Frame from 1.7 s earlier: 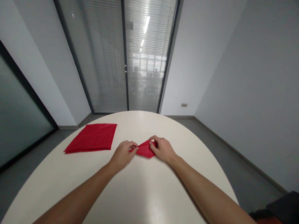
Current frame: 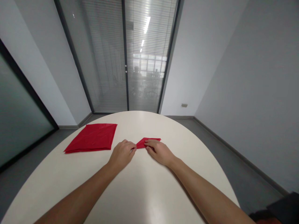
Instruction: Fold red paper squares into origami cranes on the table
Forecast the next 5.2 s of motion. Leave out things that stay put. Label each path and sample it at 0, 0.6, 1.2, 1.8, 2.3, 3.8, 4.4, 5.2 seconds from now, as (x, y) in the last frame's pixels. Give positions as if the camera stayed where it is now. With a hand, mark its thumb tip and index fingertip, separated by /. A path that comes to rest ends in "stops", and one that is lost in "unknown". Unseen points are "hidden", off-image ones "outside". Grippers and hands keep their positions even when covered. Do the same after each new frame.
left hand: (135, 148)/(137, 149) (134, 149)/(138, 148) (138, 153)/(140, 151) (139, 157)/(145, 150) (138, 158)/(146, 155) (137, 154)/(143, 148) (138, 149)/(141, 148) (134, 149)/(139, 148)
right hand: (148, 147)/(143, 145) (151, 145)/(147, 146) (148, 146)/(144, 145) (142, 156)/(142, 142) (147, 151)/(143, 140) (145, 153)/(142, 147) (146, 149)/(145, 150) (150, 147)/(146, 148)

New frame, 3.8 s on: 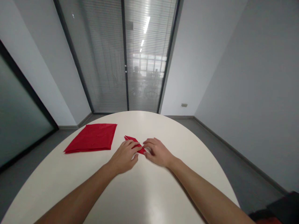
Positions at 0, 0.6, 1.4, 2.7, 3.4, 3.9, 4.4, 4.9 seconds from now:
right hand: (145, 153)/(142, 148) (146, 149)/(145, 150) (150, 147)/(146, 148) (142, 155)/(142, 142) (143, 153)/(143, 142) (144, 153)/(144, 142) (146, 150)/(143, 148) (146, 149)/(144, 150)

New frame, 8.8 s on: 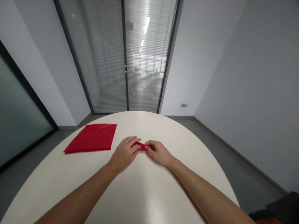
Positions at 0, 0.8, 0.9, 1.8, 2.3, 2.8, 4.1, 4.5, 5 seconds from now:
left hand: (138, 149)/(141, 148) (137, 149)/(139, 150) (137, 149)/(139, 150) (136, 149)/(140, 149) (136, 148)/(140, 147) (137, 152)/(138, 153) (140, 155)/(142, 145) (140, 154)/(141, 144) (142, 157)/(141, 143)
right hand: (146, 147)/(143, 148) (144, 151)/(141, 148) (144, 151)/(141, 149) (147, 150)/(143, 151) (146, 150)/(142, 150) (146, 153)/(141, 153) (146, 153)/(140, 151) (144, 161)/(140, 149) (144, 157)/(142, 144)

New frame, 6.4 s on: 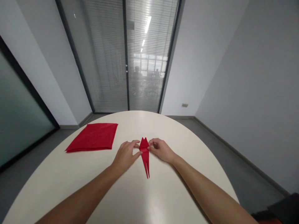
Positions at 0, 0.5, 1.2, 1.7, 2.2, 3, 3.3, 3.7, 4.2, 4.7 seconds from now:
folded red origami paper: (145, 154) (144, 155) (145, 148) (144, 145) (148, 147) (145, 155) stops
left hand: (141, 151)/(141, 144) (139, 150)/(140, 151) (142, 150)/(140, 140) (142, 146)/(140, 141) (139, 145)/(142, 145) (137, 156)/(144, 154) (137, 159)/(144, 153) (141, 150)/(142, 148) (140, 149)/(143, 140) (141, 150)/(143, 150)
right hand: (149, 148)/(148, 148) (148, 150)/(145, 149) (148, 143)/(148, 142) (146, 146)/(146, 140) (148, 143)/(148, 138) (153, 157)/(143, 150) (151, 152)/(146, 153) (149, 150)/(147, 148) (149, 149)/(145, 136) (149, 151)/(141, 150)

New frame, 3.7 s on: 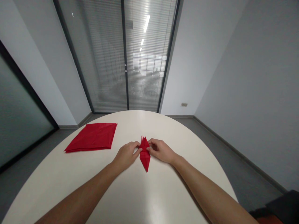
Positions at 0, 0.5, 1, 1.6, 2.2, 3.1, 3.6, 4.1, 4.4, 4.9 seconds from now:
folded red origami paper: (145, 154) (144, 154) (144, 155) (145, 152) (146, 147) (145, 147) (146, 151) stops
left hand: (141, 149)/(142, 148) (140, 149)/(143, 140) (140, 149)/(143, 149) (138, 150)/(144, 146) (139, 146)/(143, 144) stops
right hand: (149, 149)/(146, 147) (149, 148)/(145, 136) (149, 151)/(141, 149) (149, 147)/(144, 145) (149, 147)/(144, 143) (147, 144)/(146, 143) (148, 144)/(145, 144) (149, 139)/(146, 142) (147, 144)/(147, 141) (146, 144)/(146, 142)

